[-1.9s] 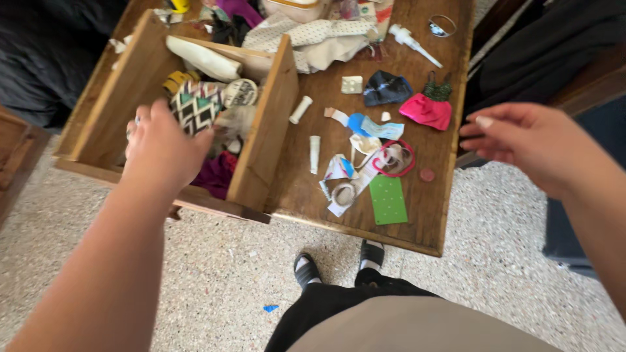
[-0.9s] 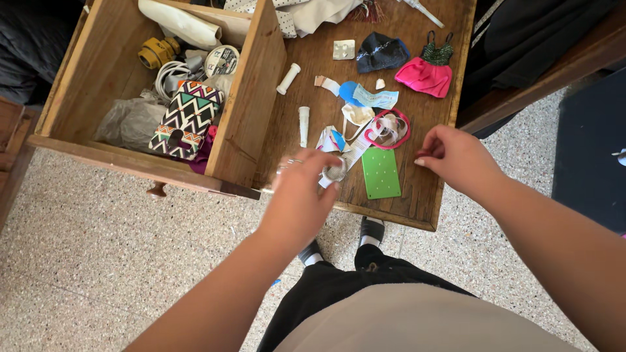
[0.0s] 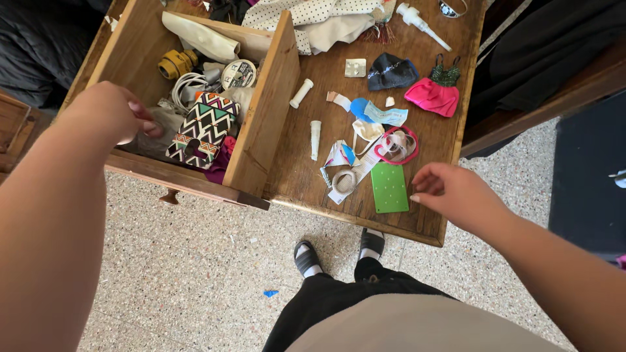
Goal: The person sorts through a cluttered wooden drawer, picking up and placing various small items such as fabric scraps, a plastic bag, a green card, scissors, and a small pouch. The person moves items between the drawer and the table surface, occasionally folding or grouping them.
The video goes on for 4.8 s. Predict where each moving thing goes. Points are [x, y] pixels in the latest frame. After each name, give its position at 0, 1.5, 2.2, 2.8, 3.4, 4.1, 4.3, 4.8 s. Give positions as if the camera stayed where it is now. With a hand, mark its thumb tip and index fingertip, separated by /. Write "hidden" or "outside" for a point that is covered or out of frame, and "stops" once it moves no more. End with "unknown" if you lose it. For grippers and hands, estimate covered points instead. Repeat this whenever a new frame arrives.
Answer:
green card: [389, 187] [386, 217] [157, 67] [159, 90] [165, 85] [168, 90] stops
left hand: [153, 136]/[142, 121] [383, 212]/[388, 211] [148, 75]/[132, 64] [119, 83]/[93, 97] [160, 77]/[148, 78] [138, 94]/[114, 99] [154, 120]/[127, 118] [160, 122]/[141, 125]
right hand: [412, 200]/[419, 187] [407, 238]/[384, 197] [380, 217]/[369, 193] [390, 220]/[380, 207] [382, 219]/[373, 211] [373, 221]/[363, 209] [364, 220]/[355, 209] [267, 139]/[281, 81]

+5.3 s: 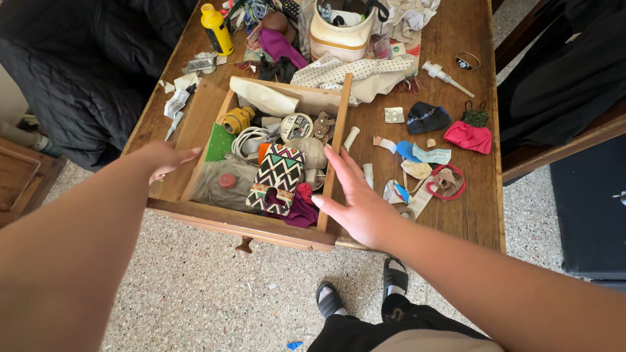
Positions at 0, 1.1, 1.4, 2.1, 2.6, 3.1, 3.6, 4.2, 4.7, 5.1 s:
loose wooden drawer side panel: [196, 137] [201, 130] [204, 129] [204, 124] [201, 129] stops
beige tape roll: [403, 213] [403, 213] [403, 213] [403, 213] [403, 213] [403, 213] [412, 217] [445, 245] stops
long white paper strip: [421, 199] [421, 199] [421, 199] [421, 199] [421, 199] [421, 199] [421, 199] [431, 203] [494, 211] [527, 222]
left hand: [199, 151]/[173, 154] [201, 146]/[185, 130] [206, 156]/[181, 135] [204, 153]/[176, 137] [187, 142]/[167, 140] [424, 275]/[438, 247] [421, 232]/[414, 223] [424, 222]/[409, 204] [460, 215]/[454, 207] [494, 202]/[485, 198]
right hand: [316, 202]/[330, 148] [318, 209]/[330, 153] [336, 212]/[351, 153] [411, 217]/[415, 187] [418, 211]/[422, 179] [443, 239]/[437, 223] [453, 245]/[453, 245] [483, 245]/[473, 244] [503, 246]/[502, 189] [533, 195]/[497, 190]

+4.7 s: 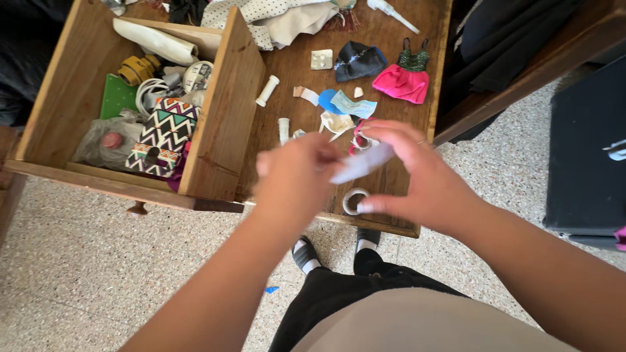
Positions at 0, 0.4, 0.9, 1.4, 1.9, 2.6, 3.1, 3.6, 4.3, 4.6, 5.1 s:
beige tape roll: [355, 201] [355, 201] [355, 201] [355, 201] hidden hidden [355, 201] [344, 188] [434, 167] [424, 164] [402, 158]
long white paper strip: [361, 163] [405, 176] [448, 191] [428, 180] [430, 165] [434, 189] [427, 201] [422, 216] [425, 201] [426, 194] [408, 186]
pink plastic hook: [361, 139] [361, 139] [361, 139] [361, 139] [361, 139] [409, 140] [426, 200] [412, 214] [429, 185] [422, 184] [399, 179]
crumpled brown tape scrap: [364, 133] [364, 133] [369, 140] [360, 93] [419, 184] [417, 177] hidden hidden hidden hidden hidden
pale blue printed wrapper: [354, 106] [354, 106] [354, 106] [354, 106] [354, 106] [354, 106] [354, 106] [354, 106] [354, 106] [354, 106] [358, 82]
left hand: [337, 169]/[333, 159] [379, 154]/[373, 148] [369, 136]/[375, 123] [353, 101]/[344, 99] [396, 202]/[415, 180] [402, 162]/[397, 156] [371, 222]/[366, 191] [356, 192]/[349, 175] [374, 135]/[375, 123] [357, 136]/[359, 119] [366, 122]/[352, 107]
right hand: [366, 204]/[367, 137] [416, 145]/[385, 139] [442, 167]/[430, 168] [434, 147]/[411, 148] [423, 153]/[411, 151] [459, 142]/[420, 168] [433, 169]/[428, 181] [417, 176]/[414, 188] [455, 146]/[429, 156] [450, 142]/[420, 148] [421, 135]/[394, 143]

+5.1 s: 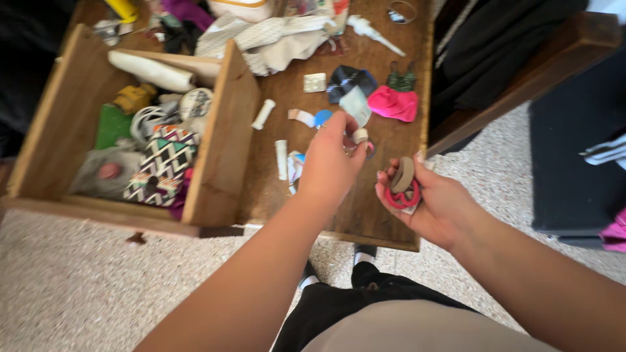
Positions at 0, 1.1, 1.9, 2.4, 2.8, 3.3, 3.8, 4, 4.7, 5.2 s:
beige tape roll: [402, 175] [344, 171] [195, 104] stops
long white paper strip: [411, 203] [362, 172] [388, 174] [414, 175] [420, 176] [427, 176] [443, 152] [447, 156] stops
pink plastic hook: [401, 197] [345, 216] [388, 218] [410, 221] [413, 225] [422, 228] [413, 205] [415, 205] [421, 219] [418, 209]
flat white tube wrapper: [282, 159] [282, 159] [282, 159] [276, 145] hidden hidden hidden hidden hidden hidden
white and blue wrapper: [295, 164] [295, 164] [295, 164] [295, 164] [295, 164] [296, 157] [425, 160] [430, 170] [430, 177] hidden
cream paper scrap: [334, 141] [334, 141] [334, 141] [334, 141] [334, 141] [334, 141] [334, 141] [334, 141] [373, 141] [431, 180]
bright blue scrap: [323, 118] [323, 118] [323, 118] [323, 118] [323, 118] [323, 118] [323, 118] [323, 118] [323, 118] [354, 119]
pale blue printed wrapper: [355, 106] [277, 131] stops
small white round cap: [360, 136] [215, 87] [215, 87] [215, 87] [215, 87] hidden hidden hidden hidden hidden
left hand: [366, 145]/[353, 131] [341, 194]/[322, 191] [260, 124]/[260, 117] [286, 152]/[275, 154] [404, 201]/[398, 196] [291, 167]/[282, 171] [414, 186]/[401, 189] [414, 188]/[399, 205] [359, 134]/[358, 129] [364, 142]/[369, 115]
right hand: [420, 154]/[395, 163] [349, 172]/[332, 175] [365, 173]/[378, 185] [399, 169]/[401, 187] [402, 168]/[386, 183] [399, 175]/[412, 188] [406, 150]/[398, 154] [420, 154]/[413, 156] [427, 136]/[409, 170] [429, 151]/[421, 153]

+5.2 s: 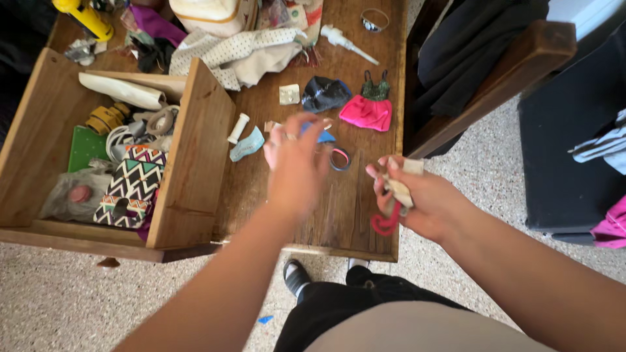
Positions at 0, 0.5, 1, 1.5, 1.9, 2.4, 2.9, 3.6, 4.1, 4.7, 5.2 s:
long white paper strip: [413, 167] [423, 169] hidden hidden hidden hidden [404, 166] [402, 165] [400, 164] [389, 175] [373, 182]
pink plastic hook: [385, 222] [398, 226] [368, 226] [378, 239] [377, 235] [369, 235] [377, 222] [367, 219] [372, 220] [371, 234] [360, 244]
cream paper scrap: [399, 192] [408, 195] [386, 209] hidden hidden hidden hidden hidden hidden hidden hidden
bright blue scrap: [318, 133] [324, 138] [383, 181] [389, 194] [388, 190] [373, 194] [385, 184] [376, 183] [387, 183] [381, 191] [369, 198]
pale blue printed wrapper: [246, 145] [246, 145] [246, 145] [258, 152] [265, 152] [352, 168] [382, 188] [377, 177] [381, 186] [377, 198] [361, 208]
thin white string: [277, 171] [277, 171] [277, 171] [277, 171] [277, 171] [277, 171] [277, 171] [277, 171] [277, 171] [255, 99] [206, 115]
left hand: [327, 156]/[330, 130] [326, 143]/[326, 137] [306, 168]/[296, 157] [241, 147]/[244, 135] [260, 162]/[251, 138] [352, 172]/[343, 164] [307, 144]/[308, 144] [361, 171]/[360, 162] [319, 164]/[321, 158] [237, 122]/[230, 122] [205, 169]/[204, 147]
right hand: [394, 163]/[386, 165] [401, 155]/[394, 172] [379, 160]/[374, 174] [380, 160]/[376, 184] [375, 159]/[374, 180] [365, 160]/[355, 183] [382, 158]/[376, 172] [385, 146]/[369, 163] [375, 156]/[372, 167] [361, 175]/[360, 180] [343, 186]/[339, 189]

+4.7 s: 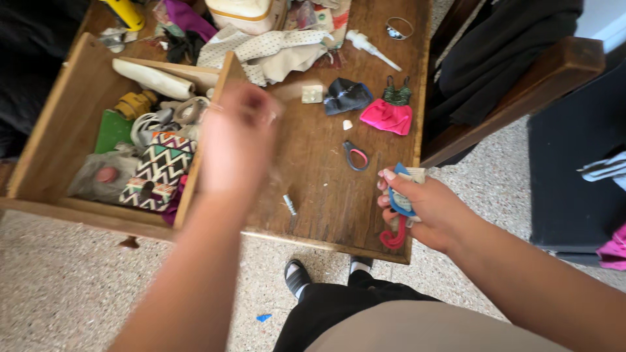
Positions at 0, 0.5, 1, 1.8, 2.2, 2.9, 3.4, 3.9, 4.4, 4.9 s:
loose wooden drawer side panel: [65, 117] [65, 117] [65, 117] [65, 117] [65, 117] [65, 117] [64, 75] [64, 117] stops
long white paper strip: [416, 176] [398, 183] [401, 187] [442, 173] [449, 166] [333, 175] [326, 184] [359, 178] [383, 173] [401, 164]
pink plastic hook: [393, 235] [382, 243] [381, 246] [406, 230] [412, 229] [317, 244] [303, 252] [320, 241] hidden hidden
bright blue scrap: [399, 194] [383, 202] [387, 209] [422, 205] [426, 200] [318, 217] [309, 222] [335, 216] [363, 186] [388, 160]
pale blue printed wrapper: [403, 198] [385, 209] [389, 216] [426, 195] [431, 191] [305, 214] [294, 219] hidden hidden hidden
thin white string: [286, 92] [226, 107] [191, 115] stops
small silver-blue tube: [290, 204] [290, 204] [292, 206] [412, 185] [416, 178] hidden hidden hidden hidden hidden
gray and pink scissors handle: [355, 156] [355, 156] [355, 156] [363, 160] [373, 145] hidden hidden [314, 184] hidden hidden
left hand: [269, 113]/[262, 112] [236, 157]/[237, 135] [293, 215]/[293, 205] [364, 174]/[367, 161] [372, 143]/[363, 142] [279, 198]/[277, 198] [113, 91]/[90, 93] [327, 181]/[334, 172] [367, 176]/[338, 127] [404, 183]/[361, 132]
right hand: [387, 174]/[384, 180] [368, 184]/[362, 187] [372, 193]/[370, 188] [421, 161]/[414, 174] [426, 156]/[418, 169] [303, 178]/[307, 184] [294, 184]/[300, 184] [343, 162]/[323, 169] [357, 162]/[334, 164] [377, 159]/[359, 164]

